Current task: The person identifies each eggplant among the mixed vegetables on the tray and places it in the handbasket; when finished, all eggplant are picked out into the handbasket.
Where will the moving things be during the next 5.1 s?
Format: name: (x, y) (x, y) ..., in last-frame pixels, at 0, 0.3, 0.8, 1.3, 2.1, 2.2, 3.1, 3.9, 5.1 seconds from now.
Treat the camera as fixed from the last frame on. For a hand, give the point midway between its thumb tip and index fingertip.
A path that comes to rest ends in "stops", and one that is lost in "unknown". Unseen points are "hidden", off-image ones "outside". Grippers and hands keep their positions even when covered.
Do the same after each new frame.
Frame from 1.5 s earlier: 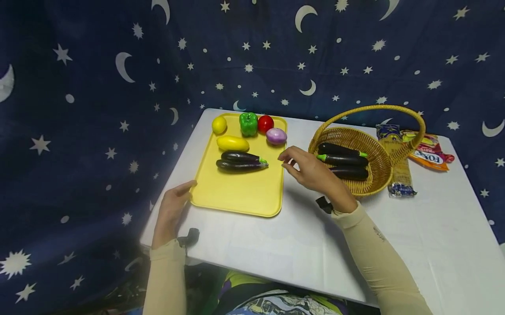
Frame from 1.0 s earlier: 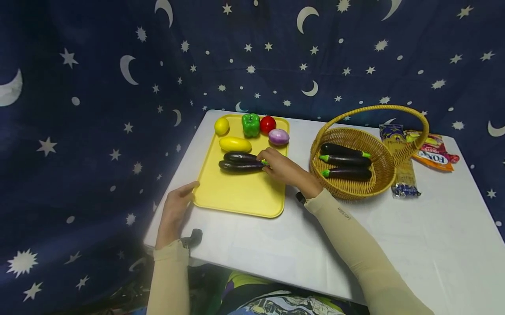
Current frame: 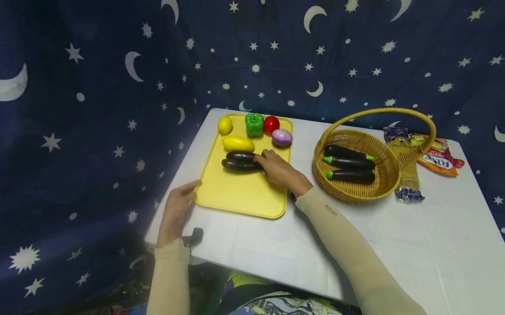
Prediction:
long purple eggplant: (245, 166) (245, 166) (249, 168) (265, 173) (310, 174) (321, 175) (365, 174) (357, 180) (353, 185)
right hand: (260, 167) (259, 169) (266, 169) (280, 170) (336, 176) (348, 177) (394, 181) (378, 181) (373, 191)

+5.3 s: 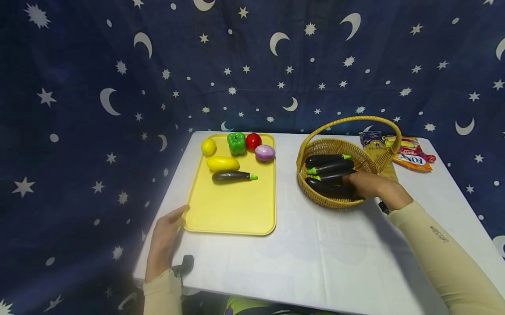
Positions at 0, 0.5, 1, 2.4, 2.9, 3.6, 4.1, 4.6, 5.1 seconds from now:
dark eggplant with green stem: (233, 177) (233, 177) (233, 177) (233, 177) (232, 176) (238, 174) (261, 170) (309, 166) (332, 155)
right hand: (354, 195) (357, 192) (323, 170) (238, 174) (242, 175) (248, 172) (274, 166) (327, 163) (352, 151)

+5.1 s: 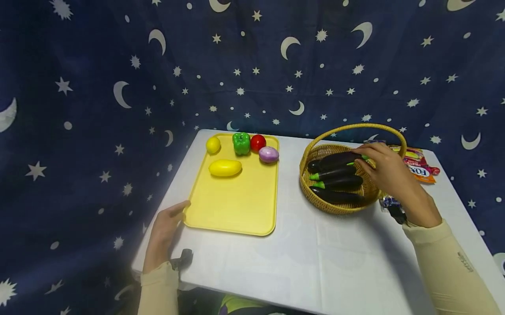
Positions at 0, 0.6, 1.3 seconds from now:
dark eggplant with green stem: (338, 160) (325, 153) (326, 156)
right hand: (357, 157) (338, 147) (341, 151)

